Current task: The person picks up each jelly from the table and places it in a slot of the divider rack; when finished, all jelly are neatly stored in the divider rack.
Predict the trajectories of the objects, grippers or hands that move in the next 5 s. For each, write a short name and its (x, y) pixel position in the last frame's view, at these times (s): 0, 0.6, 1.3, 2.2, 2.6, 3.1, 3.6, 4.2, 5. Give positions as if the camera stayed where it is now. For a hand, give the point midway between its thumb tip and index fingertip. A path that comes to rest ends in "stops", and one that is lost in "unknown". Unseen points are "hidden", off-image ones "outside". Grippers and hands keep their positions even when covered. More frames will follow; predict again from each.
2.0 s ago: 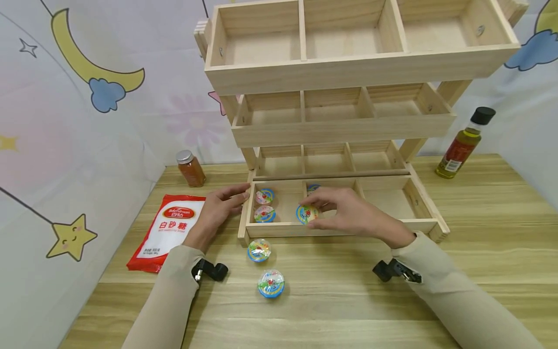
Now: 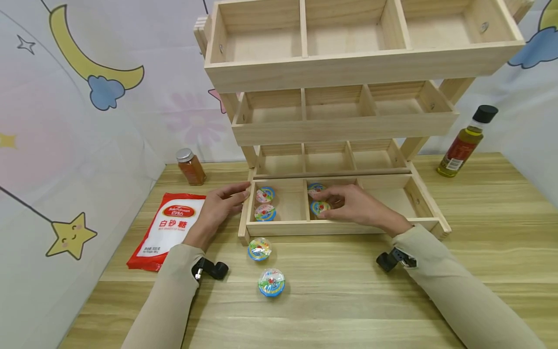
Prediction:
right hand: (311, 207) (312, 206) (313, 207) (315, 202) (302, 208) (283, 226) (270, 247) (265, 268) (264, 281)

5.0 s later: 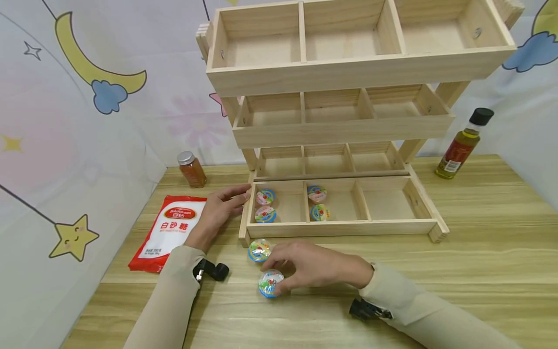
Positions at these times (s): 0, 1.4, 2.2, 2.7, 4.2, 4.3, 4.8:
white jelly cup with blue-rimmed lid: (271, 284) (271, 278) (302, 226) (334, 198) (372, 180) (372, 182) (372, 187)
right hand: (264, 282) (263, 278) (294, 226) (325, 198) (363, 180) (364, 182) (363, 186)

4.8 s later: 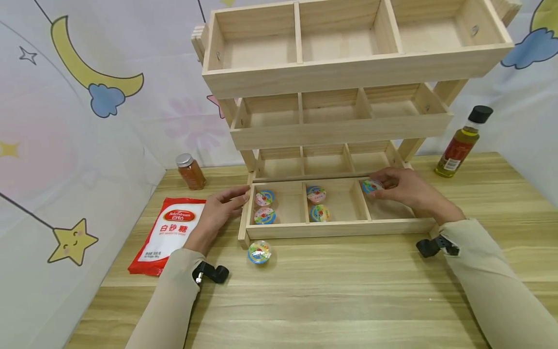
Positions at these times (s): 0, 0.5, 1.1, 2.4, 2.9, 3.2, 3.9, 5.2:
right hand: (363, 186) (363, 189) (361, 191) (322, 200) (279, 222) (265, 234) (257, 252) (258, 251)

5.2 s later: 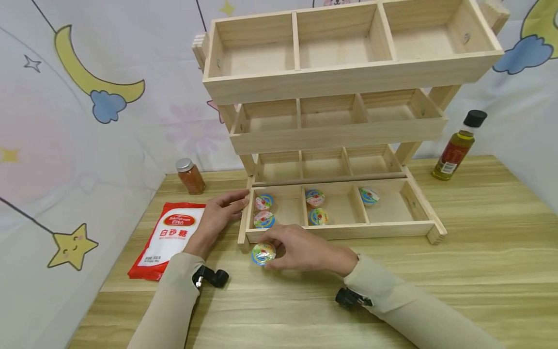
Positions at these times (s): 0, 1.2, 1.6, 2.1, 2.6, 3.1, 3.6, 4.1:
yellow-green jelly cup with blue-rimmed lid: (263, 254) (333, 204) (360, 194) (376, 194) (377, 203) (377, 209) (377, 211) (376, 213)
right hand: (258, 254) (327, 204) (351, 194) (368, 195) (370, 203) (369, 206) stops

